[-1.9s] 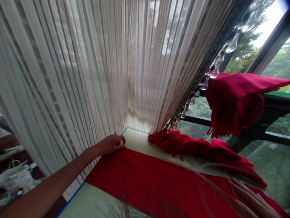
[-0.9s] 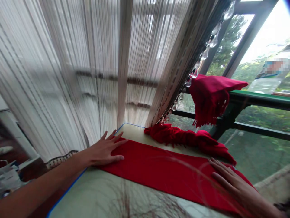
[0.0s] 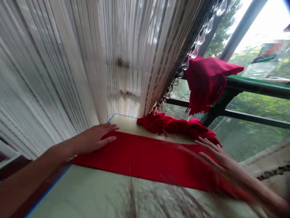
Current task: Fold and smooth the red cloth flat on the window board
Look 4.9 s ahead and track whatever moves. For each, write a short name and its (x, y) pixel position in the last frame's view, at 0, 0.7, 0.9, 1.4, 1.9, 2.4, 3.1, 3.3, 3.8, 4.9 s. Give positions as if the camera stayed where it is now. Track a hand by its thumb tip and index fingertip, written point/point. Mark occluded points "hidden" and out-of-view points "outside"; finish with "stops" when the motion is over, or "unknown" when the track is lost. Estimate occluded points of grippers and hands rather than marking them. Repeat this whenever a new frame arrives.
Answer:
long folded red cloth: (156, 160) (164, 161) (162, 160) (161, 159) (162, 159) (161, 159) (160, 159) (158, 159) (161, 159) (163, 160)
left hand: (116, 139)/(120, 129) (166, 158)/(163, 141) (165, 165)/(160, 144) (163, 160)/(158, 140) (161, 158)/(158, 142) (161, 160)/(157, 142) (160, 159)/(157, 142) (156, 153)/(153, 138) (159, 166)/(157, 143) (110, 147)/(101, 132)

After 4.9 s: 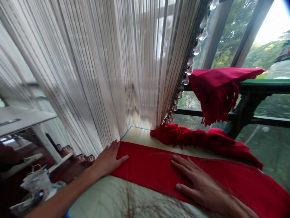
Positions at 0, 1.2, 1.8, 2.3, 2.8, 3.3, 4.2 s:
long folded red cloth: (179, 174) (187, 176) (186, 177) (187, 177) (188, 178) (183, 178) (180, 177)

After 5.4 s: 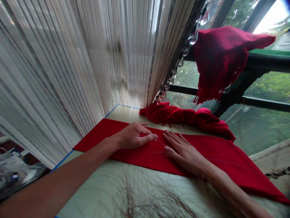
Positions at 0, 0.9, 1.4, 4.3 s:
long folded red cloth: (166, 151) (159, 147) (149, 142) (160, 149)
left hand: (155, 139)/(157, 142) (112, 116)/(118, 115) (96, 126)/(106, 122) (79, 131)/(85, 130)

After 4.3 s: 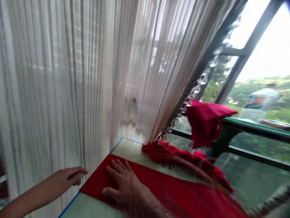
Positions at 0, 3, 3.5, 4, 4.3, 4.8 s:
long folded red cloth: (163, 195) (163, 195) (163, 195) (163, 195) (168, 200) (167, 199)
right hand: (104, 193)/(109, 167) (174, 195)/(173, 177) (175, 198)/(172, 180) unknown

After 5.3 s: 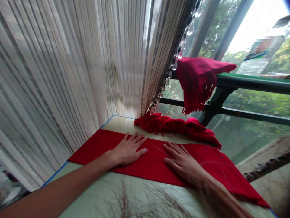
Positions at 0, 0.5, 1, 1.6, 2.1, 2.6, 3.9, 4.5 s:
long folded red cloth: (159, 160) (160, 158) (156, 158) (154, 158) (156, 157) (156, 157) (156, 157) (153, 156)
left hand: (147, 149)/(146, 138) (164, 163)/(161, 144) (154, 156)/(153, 141) (152, 153)/(151, 139) (149, 150)/(148, 136) (148, 147)/(146, 134) (149, 151)/(148, 137) (156, 157)/(155, 141)
right hand: (165, 160)/(163, 145) (157, 157)/(157, 142) (160, 154)/(161, 141) (161, 156)/(161, 142) (163, 155)/(163, 142) (165, 153)/(165, 141) (164, 154)/(164, 141) (158, 156)/(158, 141)

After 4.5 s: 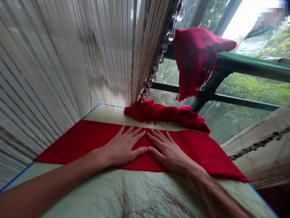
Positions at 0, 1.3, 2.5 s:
left hand: (148, 149)/(147, 131) (165, 139)/(163, 129) (148, 146)/(146, 132)
right hand: (150, 147)/(150, 131) (163, 140)/(161, 130) (163, 139)/(163, 130)

